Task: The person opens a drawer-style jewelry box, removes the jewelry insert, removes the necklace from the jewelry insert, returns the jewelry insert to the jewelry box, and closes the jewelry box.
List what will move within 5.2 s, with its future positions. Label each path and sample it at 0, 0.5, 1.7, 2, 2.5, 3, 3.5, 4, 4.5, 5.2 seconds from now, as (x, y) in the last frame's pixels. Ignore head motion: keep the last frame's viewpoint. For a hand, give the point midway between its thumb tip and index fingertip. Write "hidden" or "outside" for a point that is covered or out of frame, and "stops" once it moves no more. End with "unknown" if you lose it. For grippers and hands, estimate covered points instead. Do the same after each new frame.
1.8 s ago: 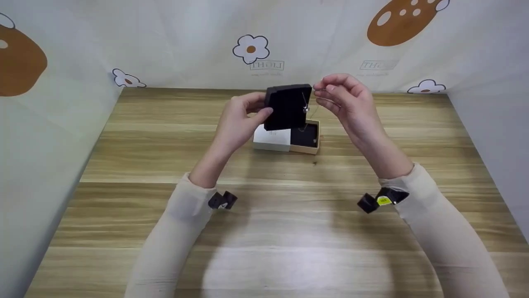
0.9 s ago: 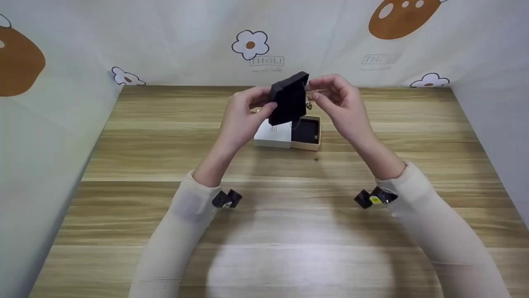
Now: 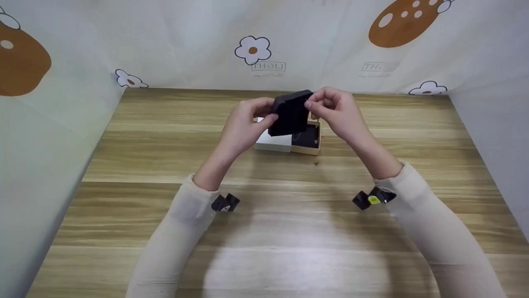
black jewelry insert: (290, 113) (289, 119) (290, 129) (288, 128) (291, 129) (293, 130) (289, 130) stops
thin chain necklace with pendant: (312, 113) (319, 116) (321, 105) (330, 106) (346, 93) (371, 89) (374, 92) (361, 119) (354, 125) (353, 127)
left hand: (276, 114) (275, 118) (273, 124) (273, 124) (276, 125) (277, 125) (273, 126) (273, 127) stops
right hand: (304, 108) (310, 105) (316, 97) (323, 94) (348, 82) (372, 75) (375, 75) (362, 104) (356, 120) (352, 118)

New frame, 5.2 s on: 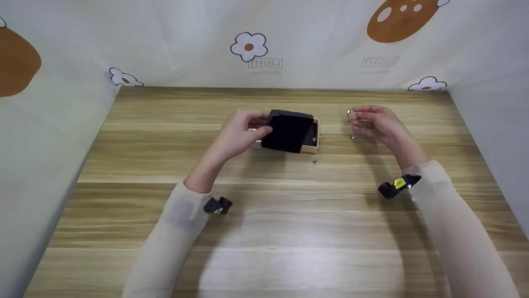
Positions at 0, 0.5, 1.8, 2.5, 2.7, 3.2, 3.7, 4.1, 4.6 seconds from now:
thin chain necklace with pendant: (351, 124) (352, 125) (348, 124) (347, 125) (344, 126) (342, 128) (342, 135) stops
right hand: (351, 115) (350, 116) (346, 121) (342, 122) (339, 123) (337, 124) (338, 123) (339, 121) (336, 119)

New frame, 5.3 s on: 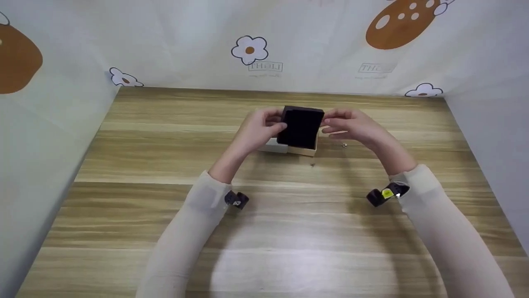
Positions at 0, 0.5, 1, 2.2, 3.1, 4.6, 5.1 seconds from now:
left hand: (284, 124) (285, 124) (276, 123) (268, 139) unknown
right hand: (321, 122) (313, 119) (316, 120) (316, 125) (309, 133) (311, 124) (312, 128)

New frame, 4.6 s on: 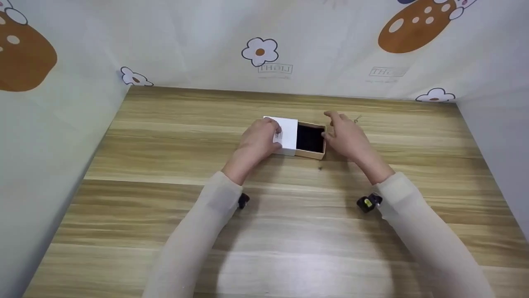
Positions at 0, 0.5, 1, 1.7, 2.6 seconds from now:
right hand: (320, 127) (321, 131) (322, 134) (317, 133) (309, 128)

